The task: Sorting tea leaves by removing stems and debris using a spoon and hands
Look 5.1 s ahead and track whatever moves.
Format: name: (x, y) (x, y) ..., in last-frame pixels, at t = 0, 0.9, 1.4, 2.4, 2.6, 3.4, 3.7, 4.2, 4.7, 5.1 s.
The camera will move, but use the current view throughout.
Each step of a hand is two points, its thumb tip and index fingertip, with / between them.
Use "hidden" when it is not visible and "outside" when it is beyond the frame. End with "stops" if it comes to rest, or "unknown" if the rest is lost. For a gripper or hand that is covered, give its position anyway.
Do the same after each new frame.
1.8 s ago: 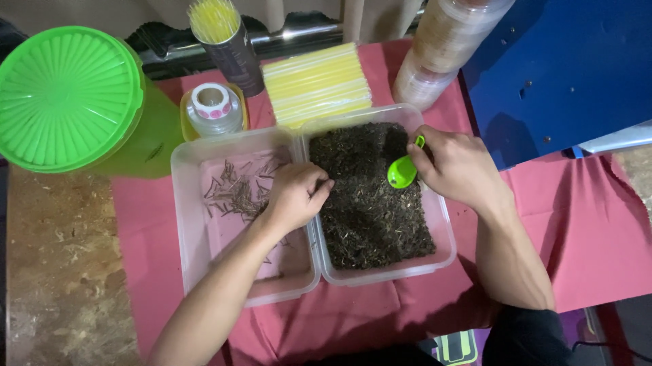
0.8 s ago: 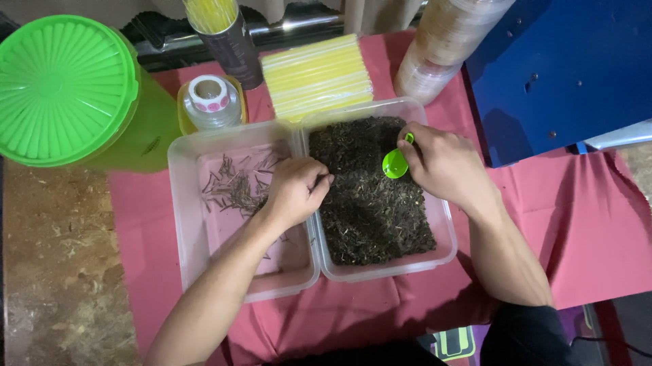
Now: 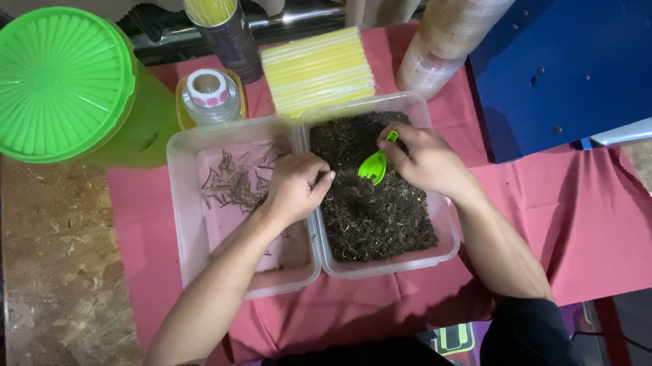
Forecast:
green plastic spoon: (377, 164) (360, 163) (367, 166) (376, 172) (375, 170) (375, 164) (378, 165) (364, 171) stops
left hand: (332, 170)/(330, 173) (339, 176)/(333, 178) (330, 166)/(329, 168) (328, 177)/(328, 168) (329, 174)/(329, 166) (296, 200)/(286, 206) (273, 222)/(268, 230) (337, 175)/(334, 171) (331, 179)/(332, 172) (348, 186)/(335, 189)
right hand: (381, 146)/(378, 145) (372, 146)/(365, 147) (375, 149)/(369, 146) (382, 165)/(378, 158) (382, 163)/(377, 158) (378, 157)/(377, 149) (384, 154)/(381, 147) (366, 166)/(363, 161) (377, 151)/(373, 152) (382, 150)/(377, 151)

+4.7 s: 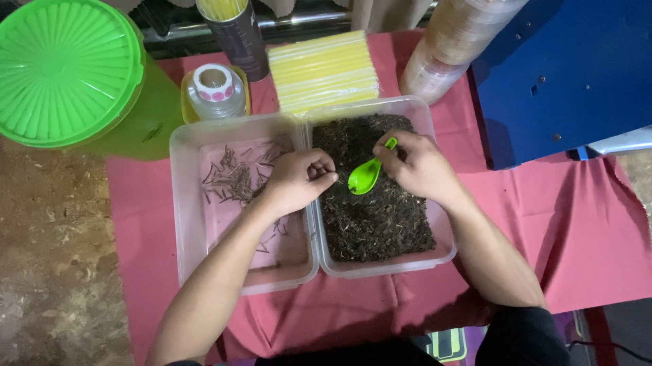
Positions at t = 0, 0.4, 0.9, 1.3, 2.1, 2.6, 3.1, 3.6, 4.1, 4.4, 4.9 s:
green plastic spoon: (369, 172) (368, 167) (365, 171) (383, 156) (410, 143) (398, 125) (381, 133) (371, 154) (361, 160) (372, 150) (409, 134)
left hand: (332, 178)/(333, 171) (349, 184)/(336, 188) (347, 180)/(333, 183) (344, 178)/(341, 180) (288, 200)/(287, 202) (328, 185)/(326, 184) (327, 172)/(325, 177) (338, 171)/(334, 166) (334, 175)/(333, 173) (333, 175)/(333, 170) (300, 169)/(302, 181)
right hand: (379, 151)/(375, 152) (384, 149)/(380, 150) (377, 159)/(374, 156) (390, 150)/(391, 151) (415, 139)/(416, 134) (407, 132)/(403, 124) (396, 130)/(392, 128) (391, 146)/(383, 142) (377, 150)/(368, 147) (389, 148)/(383, 146) (416, 137)/(419, 133)

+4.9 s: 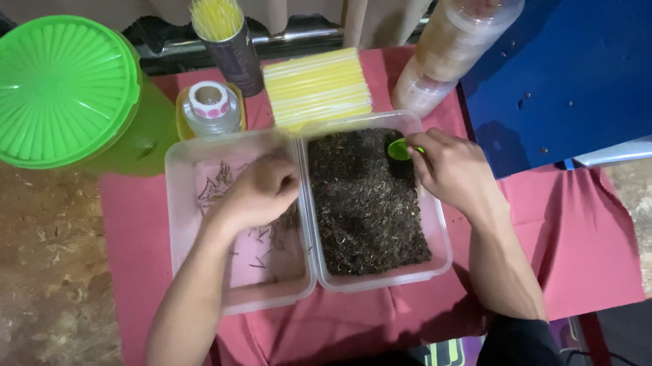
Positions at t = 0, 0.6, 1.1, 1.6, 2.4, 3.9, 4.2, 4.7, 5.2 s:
green plastic spoon: (401, 149) (412, 170) (384, 177) (374, 162) (391, 165) (387, 186) (404, 151) (386, 168) (394, 151)
left hand: (296, 185)/(297, 196) (320, 195)/(307, 199) (319, 191)/(309, 192) (320, 185)/(315, 183) stops
right hand: (409, 152)/(411, 148) (414, 180)/(416, 179) (379, 175)/(378, 188) (391, 169)/(381, 166) (402, 159)/(396, 152) (393, 164)/(388, 173) (406, 146)/(410, 144) (378, 163)/(378, 168) (407, 159)/(401, 156)

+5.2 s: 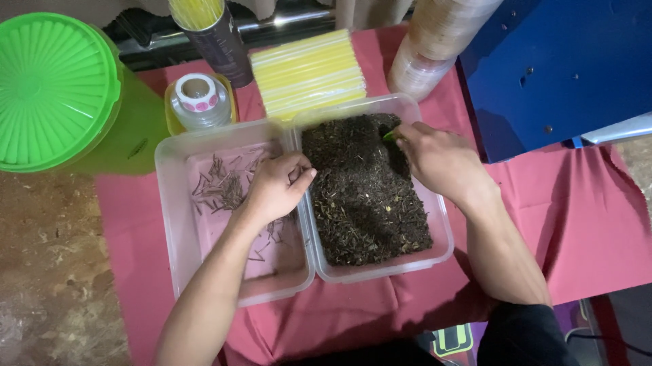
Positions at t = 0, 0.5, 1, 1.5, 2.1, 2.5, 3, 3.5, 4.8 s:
green plastic spoon: (390, 136) (381, 190) (392, 201) (387, 197) (388, 195) (387, 194) (390, 189) (393, 169) (384, 131)
left hand: (313, 175)/(311, 174) (314, 175)/(310, 175) (313, 176)/(311, 174) (322, 191)/(317, 187) (315, 190)/(315, 194) (324, 212)/(328, 209) (326, 198)/(333, 199) (279, 189)/(283, 184) (320, 162)/(321, 156)
right hand: (404, 144)/(398, 141) (380, 198)/(381, 199) (392, 199)/(385, 197) (388, 191)/(379, 183) (389, 189)/(377, 181) (390, 188)/(376, 176) (390, 188)/(382, 173) (402, 166)/(405, 152) (402, 136)/(394, 127)

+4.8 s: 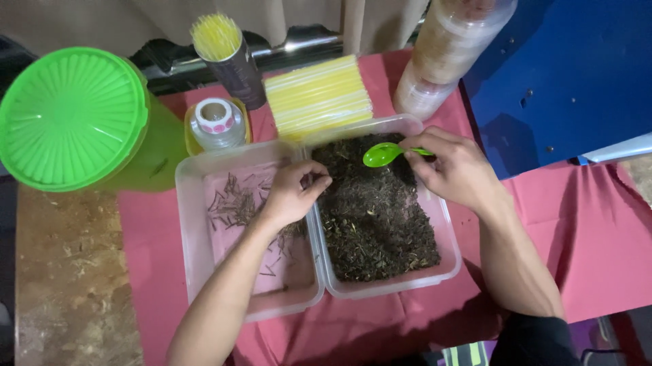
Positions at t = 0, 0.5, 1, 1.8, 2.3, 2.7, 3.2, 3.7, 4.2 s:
green plastic spoon: (389, 153) (362, 143) (394, 132) (380, 163) (351, 171) (375, 214) (400, 188) (382, 174) (384, 173)
left hand: (328, 181)/(329, 175) (330, 188)/(332, 178) (326, 184)/(330, 179) (327, 186)/(330, 180) (317, 176)/(328, 159) (323, 177)/(330, 164) (313, 190)/(319, 180) (323, 198)/(321, 195) (328, 187)/(328, 188)
right hand: (406, 157)/(399, 149) (380, 163)/(370, 153) (402, 148)/(398, 143) (391, 167)/(385, 159) (356, 189)/(357, 183) (390, 244)/(383, 233) (410, 208)/(410, 196) (399, 185)/(394, 179) (399, 186)/(393, 178)

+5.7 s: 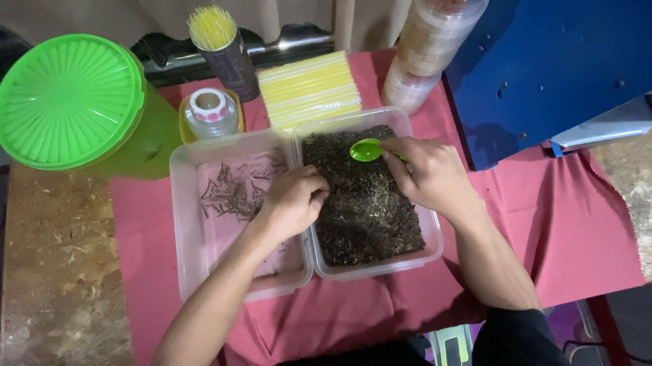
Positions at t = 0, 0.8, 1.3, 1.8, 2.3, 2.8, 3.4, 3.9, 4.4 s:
green plastic spoon: (373, 150) (356, 136) (349, 143) (360, 153) (355, 157) (380, 134) (387, 132) (331, 140) (365, 163)
left hand: (322, 194)/(323, 201) (326, 170)/(322, 173) (324, 159)/(321, 163) (324, 163)/(322, 166) (330, 189)/(334, 176) (318, 165)/(322, 155) (315, 162)/(318, 157) (313, 162)/(320, 158) (314, 155)/(321, 152)
right hand: (387, 154)/(383, 147) (365, 143)/(356, 131) (363, 146)/(354, 137) (379, 143)/(367, 142) (376, 159)/(364, 153) (391, 141)/(390, 142) (396, 145)/(400, 137) (343, 156)/(332, 145) (388, 189)/(377, 181)

